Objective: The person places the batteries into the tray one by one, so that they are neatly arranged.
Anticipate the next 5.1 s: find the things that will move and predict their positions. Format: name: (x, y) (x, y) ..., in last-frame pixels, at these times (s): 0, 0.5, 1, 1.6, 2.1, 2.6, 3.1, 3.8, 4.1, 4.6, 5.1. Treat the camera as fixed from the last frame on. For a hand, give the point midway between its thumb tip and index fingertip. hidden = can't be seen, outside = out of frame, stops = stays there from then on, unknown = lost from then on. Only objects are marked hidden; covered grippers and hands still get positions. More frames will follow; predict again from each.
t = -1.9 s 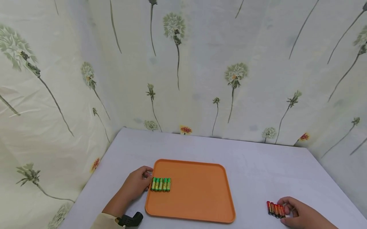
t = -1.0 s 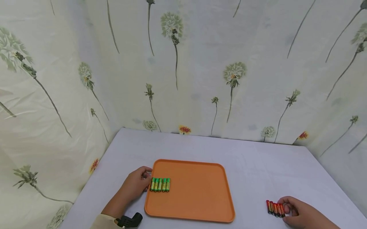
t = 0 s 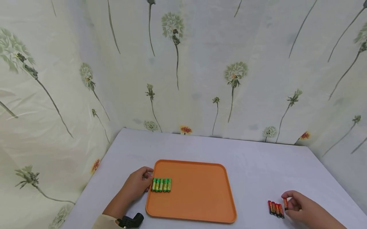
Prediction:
red and black battery: (286, 204) (270, 194) (245, 187) (226, 184) (213, 182) (200, 182) (189, 181) (177, 184) (176, 184) (173, 185) (171, 185)
right hand: (286, 202) (271, 192) (249, 187) (231, 183) (218, 181) (205, 180) (194, 180) (184, 183) (181, 183) (178, 183) (176, 183)

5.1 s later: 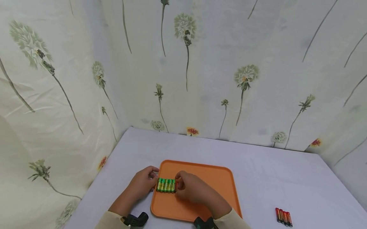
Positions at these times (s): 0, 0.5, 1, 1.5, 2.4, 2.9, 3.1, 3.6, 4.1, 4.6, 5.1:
right hand: (182, 184) (184, 184) (188, 184) (196, 181) (242, 182) (270, 190) (278, 194) (287, 205) (284, 209) (285, 213) (287, 213)

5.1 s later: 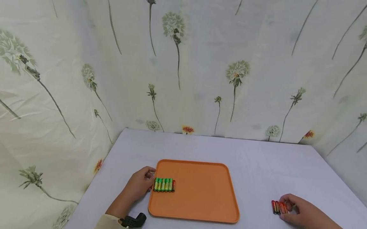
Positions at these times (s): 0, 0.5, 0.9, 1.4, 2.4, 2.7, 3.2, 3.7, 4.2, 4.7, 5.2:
red and black battery: (282, 208) (282, 207) (283, 206) (285, 200) (251, 183) (240, 179) (227, 174) (212, 171) (200, 171) (190, 174) (180, 182)
right hand: (282, 205) (282, 205) (283, 204) (283, 197) (252, 183) (243, 179) (229, 174) (216, 171) (204, 170) (194, 174) (185, 182)

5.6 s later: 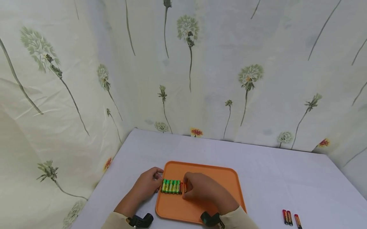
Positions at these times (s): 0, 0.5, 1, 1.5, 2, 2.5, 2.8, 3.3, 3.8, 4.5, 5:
right hand: (190, 188) (188, 187) (188, 187) (188, 188) (188, 186) (195, 180) (205, 173) (233, 173) (263, 180) (290, 201) (292, 213)

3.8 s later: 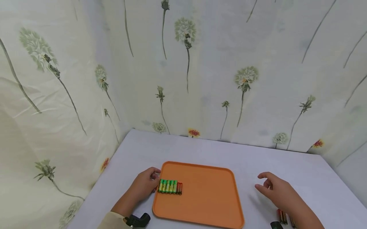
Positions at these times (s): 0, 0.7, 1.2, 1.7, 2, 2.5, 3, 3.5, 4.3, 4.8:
red and black battery: (292, 221) (292, 221) (292, 221) (292, 221) (292, 221) (292, 218) (292, 217) (291, 211) (254, 187) (230, 179)
right hand: (259, 179) (286, 201) (287, 212) (288, 214) (287, 215) (290, 217) (289, 215) (289, 209) (255, 186) (232, 180)

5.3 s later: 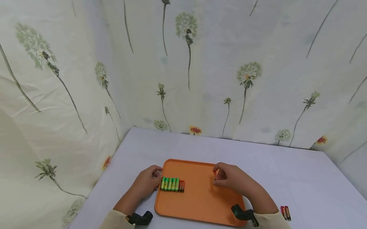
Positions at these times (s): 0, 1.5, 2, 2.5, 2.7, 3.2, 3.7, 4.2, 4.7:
red and black battery: (216, 175) (186, 182) (186, 185) stops
right hand: (219, 175) (190, 181) (190, 185) (189, 186) (189, 186) (191, 184) (202, 176) (226, 172) (255, 180)

